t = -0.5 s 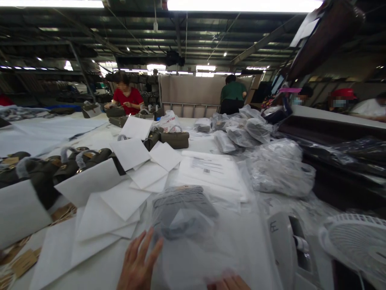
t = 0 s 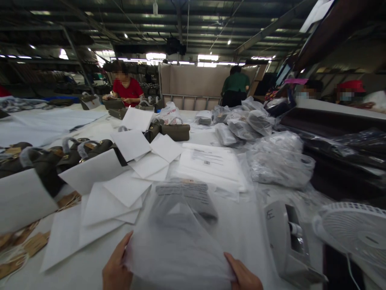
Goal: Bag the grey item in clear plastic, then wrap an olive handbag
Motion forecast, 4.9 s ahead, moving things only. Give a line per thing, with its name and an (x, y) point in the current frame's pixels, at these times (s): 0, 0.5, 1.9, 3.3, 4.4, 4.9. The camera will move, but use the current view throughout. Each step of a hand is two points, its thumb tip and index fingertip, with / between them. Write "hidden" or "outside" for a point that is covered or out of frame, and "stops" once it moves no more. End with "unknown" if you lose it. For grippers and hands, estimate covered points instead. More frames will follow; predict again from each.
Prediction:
grey item in clear plastic bag: (182, 211) (183, 214) (179, 221) (177, 219) (180, 231) (179, 228)

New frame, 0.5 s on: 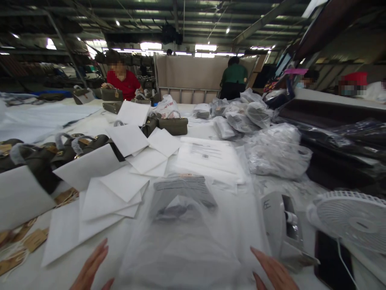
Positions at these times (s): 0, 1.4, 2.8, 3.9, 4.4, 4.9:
grey item in clear plastic bag: (183, 205) (179, 212) (177, 210) (180, 221) stops

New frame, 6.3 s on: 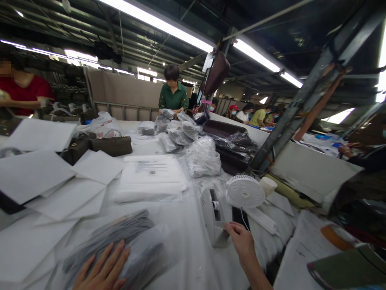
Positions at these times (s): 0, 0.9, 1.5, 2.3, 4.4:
grey item in clear plastic bag: (118, 254) (118, 249) (113, 252) (103, 256) (109, 254)
left hand: (114, 270)/(131, 251) (114, 268)/(131, 245) (117, 271)/(130, 242) outside/(47, 280) (89, 287)/(103, 263)
right hand: (227, 223)/(226, 228) (190, 235)/(194, 244) (136, 237)/(136, 234) (117, 252)/(111, 234) (224, 253)/(227, 266)

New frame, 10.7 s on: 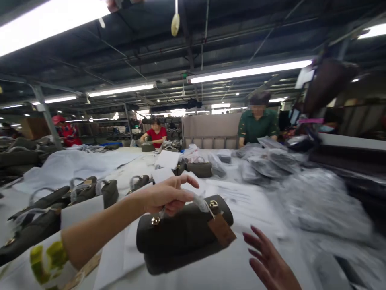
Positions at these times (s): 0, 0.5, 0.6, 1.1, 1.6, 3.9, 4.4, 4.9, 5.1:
olive handbag with gold clasps: (183, 234) outside outside (209, 277) (226, 265) (211, 268) (211, 273) (210, 279) (209, 277)
left hand: (197, 196)/(197, 188) (250, 283)/(243, 254) (243, 268)/(235, 247) (225, 217)/(226, 218) (231, 212)/(234, 217) (179, 268)/(168, 241) (164, 233)/(171, 223) (182, 228)/(193, 243) (180, 226)/(193, 244)
right hand: (256, 260)/(257, 226) outside/(269, 265) outside/(267, 259) (230, 271)/(233, 234) (237, 256)/(236, 259) (246, 274)/(245, 261) unknown

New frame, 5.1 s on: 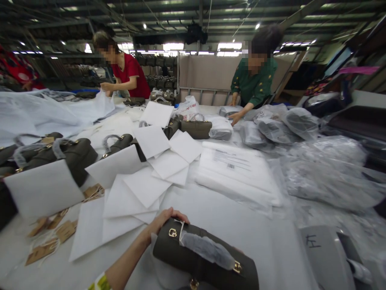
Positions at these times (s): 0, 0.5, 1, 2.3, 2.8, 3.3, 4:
olive handbag with gold clasps: (204, 258) (205, 257) (205, 259) (204, 255) (206, 246) (207, 236) (209, 260)
white foam wrapping sheet: (174, 275) (188, 277) (189, 280) (189, 276) (192, 264) (195, 253) (202, 272)
left hand: (172, 203)/(187, 221) (150, 218)/(162, 222) (165, 250)/(164, 231) (163, 234)/(165, 229) (167, 247)/(180, 203) (181, 222)/(178, 200) (183, 230)/(179, 227)
right hand: (230, 266)/(227, 244) (225, 277)/(229, 261) (225, 277)/(229, 258) (225, 271)/(226, 258) unknown

